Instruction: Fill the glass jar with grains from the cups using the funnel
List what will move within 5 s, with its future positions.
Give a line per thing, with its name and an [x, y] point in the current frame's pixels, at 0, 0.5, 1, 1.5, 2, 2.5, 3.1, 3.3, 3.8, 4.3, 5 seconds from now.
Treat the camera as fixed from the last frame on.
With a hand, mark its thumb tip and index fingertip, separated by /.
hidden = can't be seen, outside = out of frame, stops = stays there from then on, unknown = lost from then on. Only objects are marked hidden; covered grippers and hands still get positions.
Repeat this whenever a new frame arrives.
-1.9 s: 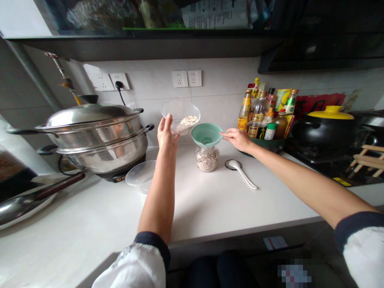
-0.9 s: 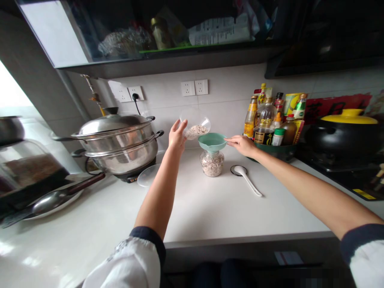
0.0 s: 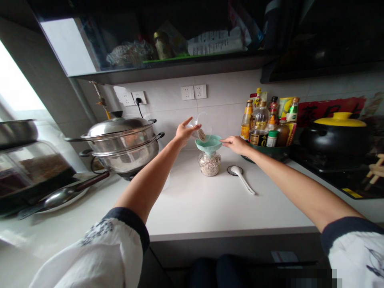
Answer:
clear plastic cup: [201, 126] [200, 125] [200, 125] [198, 123] [199, 124] [199, 123] [197, 121] [196, 119] [197, 120] [200, 123] [201, 123]
left hand: [202, 126]/[192, 117] [202, 126]/[193, 116] [203, 127]/[194, 116] [201, 125]/[190, 116] [202, 126]/[192, 116] [201, 126]/[191, 116] [199, 121]/[186, 114] [198, 120]/[186, 113] [199, 121]/[188, 113] [203, 126]/[194, 114] [203, 127]/[194, 115]

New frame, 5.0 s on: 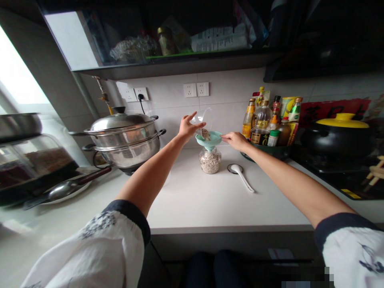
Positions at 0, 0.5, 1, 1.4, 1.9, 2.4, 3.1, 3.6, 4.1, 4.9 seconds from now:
left hand: [205, 124]/[196, 112] [206, 127]/[198, 113] [202, 122]/[191, 113] [196, 118]/[185, 115] [196, 118]/[185, 115] [196, 118]/[184, 115] [196, 119]/[185, 116] [195, 119]/[184, 116] [195, 120]/[185, 117] [195, 123]/[185, 120]
right hand: [222, 140]/[218, 137] [222, 140]/[218, 136] [222, 140]/[219, 137] [221, 140]/[217, 138] [220, 143]/[217, 140] [223, 142]/[219, 139] [224, 144]/[221, 141] [224, 144]/[221, 141] [225, 145]/[220, 141] [216, 150]/[216, 146]

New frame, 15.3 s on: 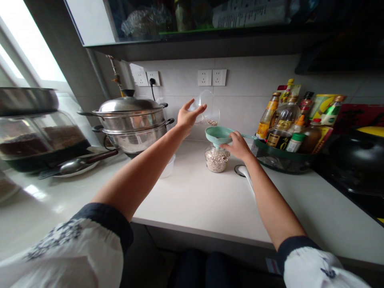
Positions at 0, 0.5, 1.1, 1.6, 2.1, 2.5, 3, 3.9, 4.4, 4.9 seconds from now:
clear plastic cup: [208, 108] [208, 108] [209, 109] [209, 108] [208, 108] [208, 108] [211, 110] [215, 116] [215, 115] [212, 112]
left hand: [206, 105]/[194, 99] [206, 105]/[195, 98] [207, 105]/[195, 98] [207, 105]/[195, 98] [207, 105]/[195, 98] [207, 105]/[195, 98] [211, 109]/[201, 99] [217, 123]/[212, 104] [217, 120]/[210, 102] [213, 112]/[201, 101]

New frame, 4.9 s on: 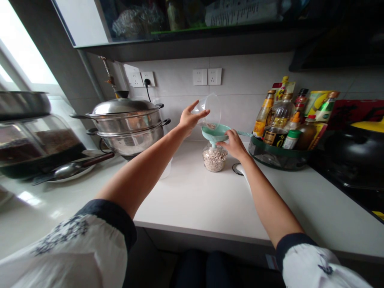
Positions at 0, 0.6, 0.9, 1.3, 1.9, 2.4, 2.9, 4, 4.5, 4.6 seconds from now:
clear plastic cup: [209, 111] [210, 110] [210, 110] [210, 110] [210, 109] [209, 108] [212, 112] [216, 112] [218, 115] [217, 112]
left hand: [210, 111]/[199, 100] [210, 110]/[199, 100] [211, 110]/[199, 100] [210, 110]/[199, 100] [209, 109]/[198, 98] [209, 108]/[198, 97] [213, 117]/[205, 101] [214, 127]/[216, 105] stops

